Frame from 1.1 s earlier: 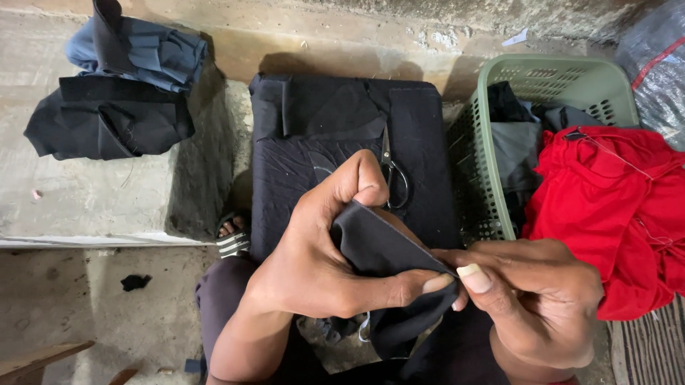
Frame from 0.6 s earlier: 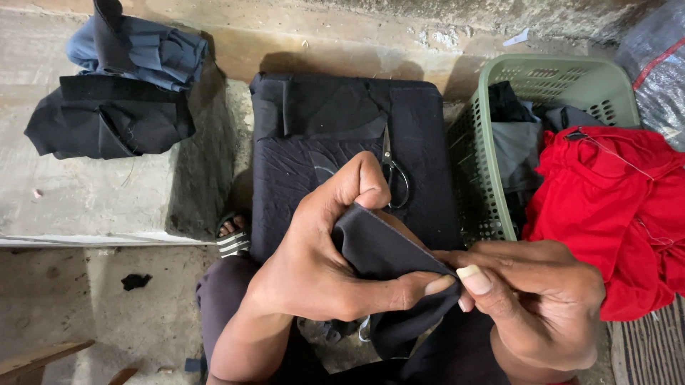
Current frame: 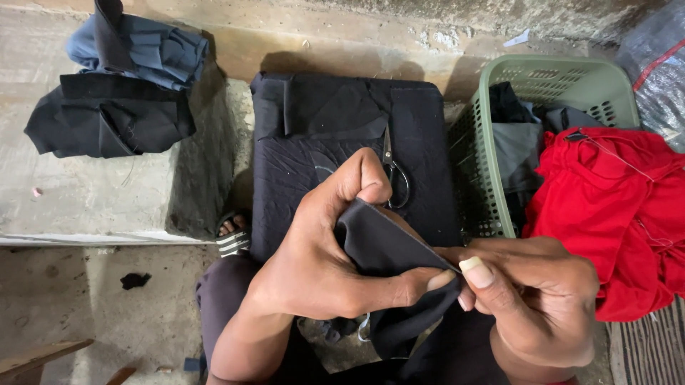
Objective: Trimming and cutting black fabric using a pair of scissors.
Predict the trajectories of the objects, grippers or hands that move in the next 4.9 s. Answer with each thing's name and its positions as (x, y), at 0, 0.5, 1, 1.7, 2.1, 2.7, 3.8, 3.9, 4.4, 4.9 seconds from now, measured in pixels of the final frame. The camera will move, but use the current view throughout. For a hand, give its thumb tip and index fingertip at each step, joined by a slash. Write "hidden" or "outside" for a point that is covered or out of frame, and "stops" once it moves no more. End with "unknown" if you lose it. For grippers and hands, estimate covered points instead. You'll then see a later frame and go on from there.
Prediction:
right hand: (473, 263)/(480, 302) (468, 260)/(477, 302) (466, 258)/(470, 296) (465, 255)/(477, 295) (463, 255)/(465, 290) (459, 253)/(441, 267) (456, 252)/(448, 272) (455, 252)/(450, 270) (453, 253)/(457, 280) (454, 252)/(448, 269)

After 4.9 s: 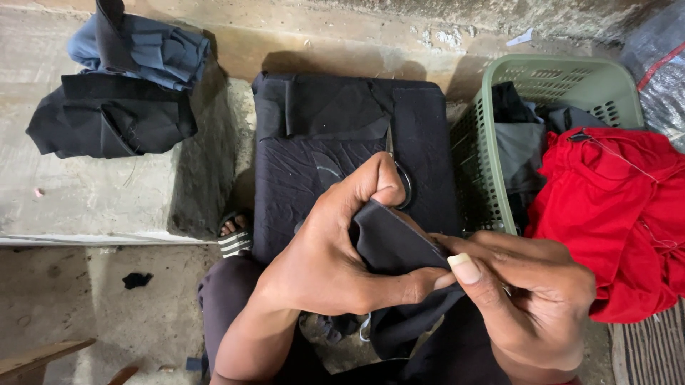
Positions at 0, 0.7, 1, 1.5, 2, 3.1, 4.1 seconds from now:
black fabric piece: (402, 258) (402, 253) (411, 282) (419, 273) (418, 290) (411, 252) (392, 305)
small metal thread snips: hidden (476, 254) (488, 249) (529, 238) (516, 254) (523, 246) (487, 196)
left hand: (450, 278)/(377, 219) (453, 270)/(363, 208) (442, 238)/(357, 205) (423, 226)/(346, 212) (446, 253)/(358, 217) (340, 189)/(301, 229) (486, 270)/(488, 139)
right hand: (456, 256)/(450, 273) (477, 277)/(458, 228) (443, 254)/(457, 244) (483, 244)/(506, 239) (506, 275)/(489, 240) (470, 244)/(497, 248) (493, 179)/(441, 155)

